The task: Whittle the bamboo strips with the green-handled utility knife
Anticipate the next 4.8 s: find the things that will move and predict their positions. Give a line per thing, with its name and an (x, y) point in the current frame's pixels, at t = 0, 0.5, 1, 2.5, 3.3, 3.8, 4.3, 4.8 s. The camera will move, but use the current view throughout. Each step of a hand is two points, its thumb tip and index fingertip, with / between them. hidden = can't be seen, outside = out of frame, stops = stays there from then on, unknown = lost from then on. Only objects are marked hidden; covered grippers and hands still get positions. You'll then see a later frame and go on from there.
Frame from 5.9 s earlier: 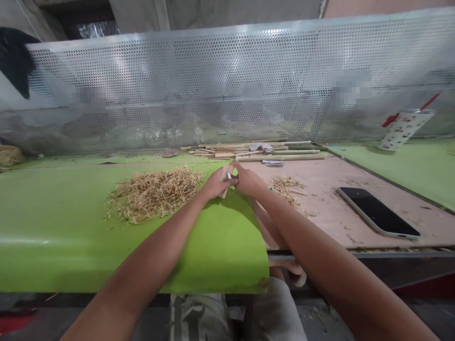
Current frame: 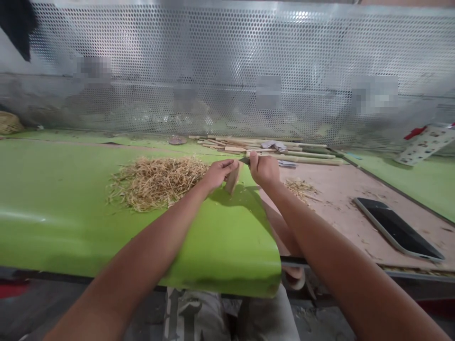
green-handled utility knife: (255, 163) (254, 163) (254, 164) (251, 173) (244, 193) (251, 175) (253, 178) (270, 174)
short flat bamboo strip: (232, 177) (232, 178) (232, 178) (232, 179) (232, 176) (232, 179) (229, 179) (224, 164)
left hand: (238, 163)/(241, 163) (238, 163)/(241, 164) (239, 163)/(242, 164) (238, 164)/(241, 166) (237, 165)/(240, 167) (236, 165)/(237, 167) (239, 167)/(241, 168) (224, 148)/(224, 156)
right hand: (250, 154)/(252, 169) (250, 154)/(252, 168) (248, 154)/(251, 170) (245, 173)/(247, 176) (239, 191)/(243, 193) (247, 177)/(249, 179) (246, 178)/(251, 180) (255, 169)/(260, 178)

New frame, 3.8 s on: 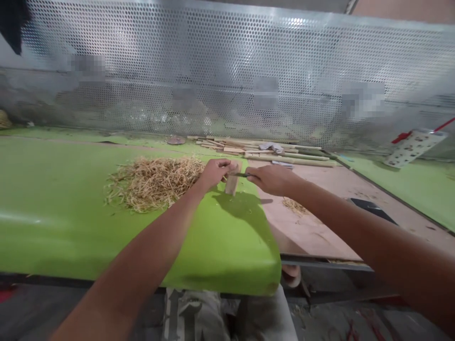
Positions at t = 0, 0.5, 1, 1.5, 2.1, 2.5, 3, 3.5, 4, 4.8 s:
green-handled utility knife: (250, 176) (253, 179) (269, 175) (278, 171) (289, 165) (288, 165) (286, 166) (304, 157) (277, 168) (253, 170)
short flat bamboo strip: (232, 180) (229, 180) (224, 165) (274, 230) (251, 196) (228, 167) (216, 169) (276, 179) (241, 173) (237, 172)
left hand: (237, 166)/(237, 168) (239, 168)/(240, 169) (224, 150)/(225, 158) (281, 211)/(274, 217) (256, 183)/(250, 186) (234, 159)/(228, 160) (232, 158)/(227, 159) (282, 167)/(280, 170) (246, 161)/(242, 162) (242, 157)/(242, 159)
right hand: (247, 179)/(249, 180) (246, 180)/(250, 181) (254, 170)/(260, 179) unknown

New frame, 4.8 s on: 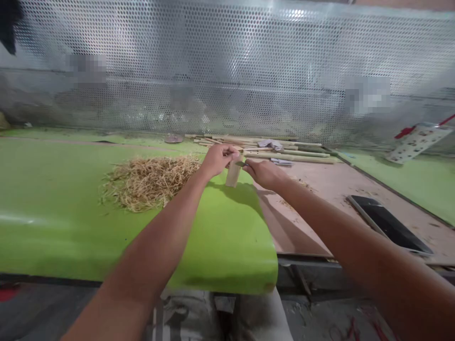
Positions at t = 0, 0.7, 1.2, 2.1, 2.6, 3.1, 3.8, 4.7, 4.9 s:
green-handled utility knife: (250, 168) (248, 183) (256, 187) (257, 196) (248, 200) (248, 202) (254, 196) (251, 202) (252, 202)
short flat bamboo strip: (234, 170) (234, 168) (235, 171) (235, 189) (237, 188) (237, 188) (235, 190) (237, 188) (235, 186)
left hand: (238, 155)/(239, 156) (238, 155)/(237, 156) (243, 156)/(241, 160) (251, 165)/(247, 176) (254, 163)/(249, 175) (252, 164)/(248, 175) (254, 163)/(250, 175) (252, 162)/(249, 173) (248, 161)/(246, 171)
right hand: (243, 167)/(246, 168) (240, 181)/(245, 184) (251, 189)/(251, 187) (245, 194)/(250, 200) (239, 204)/(246, 210) (240, 203)/(247, 208) (243, 198)/(252, 207) (242, 204)/(252, 211) (243, 203)/(250, 208)

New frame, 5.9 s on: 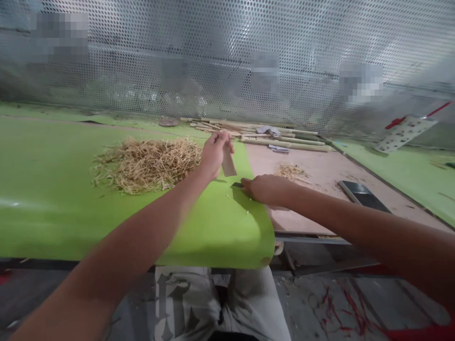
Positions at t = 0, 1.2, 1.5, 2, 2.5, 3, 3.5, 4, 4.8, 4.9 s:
green-handled utility knife: (247, 188) (275, 147) (268, 144) (278, 143) (256, 157) (252, 159) (252, 160) (253, 159) (257, 156) (256, 156)
short flat bamboo strip: (228, 160) (233, 142) (246, 143) (228, 149) (232, 152) (233, 154) (237, 153) stops
left hand: (230, 131)/(232, 139) (244, 120)/(236, 127) (258, 132)/(250, 135) (236, 134)/(232, 139) (237, 155)/(235, 144) (245, 154)/(240, 155) (248, 157)/(240, 156) (249, 155)/(240, 160) (241, 156)/(242, 158) (242, 159)/(241, 158)
right hand: (243, 189)/(245, 189) (260, 132)/(266, 145) (256, 130)/(262, 137) (272, 134)/(266, 139) (248, 155)/(249, 153) (243, 159)/(241, 145) (245, 158)/(241, 148) (249, 155)/(245, 149) (248, 154)/(250, 139) (248, 155)/(250, 139)

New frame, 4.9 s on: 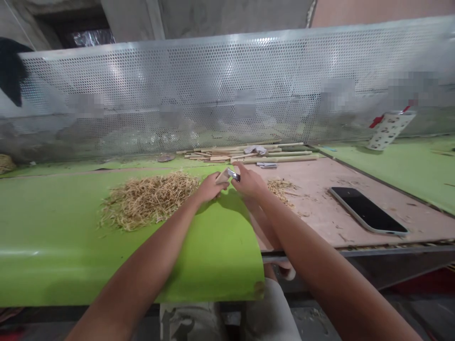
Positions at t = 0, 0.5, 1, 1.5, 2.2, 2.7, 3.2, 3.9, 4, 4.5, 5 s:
left hand: (227, 184)/(228, 183) (234, 182)/(226, 190) (235, 183)/(230, 185) (234, 186)/(229, 177) (234, 185)/(228, 180) (233, 183)/(229, 180) (233, 183)/(229, 181) (231, 177)/(226, 183) (229, 178)/(227, 180) (223, 177)/(224, 176) (221, 169)/(222, 173)
right hand: (233, 180)/(234, 164) (232, 182)/(232, 172) (232, 183)/(232, 170) (235, 182)/(233, 170) (232, 185)/(232, 172) (232, 183)/(232, 173) (233, 183)/(229, 176) (236, 176)/(236, 172) (238, 175)/(238, 169) (237, 170)/(236, 164) (230, 172)/(233, 177)

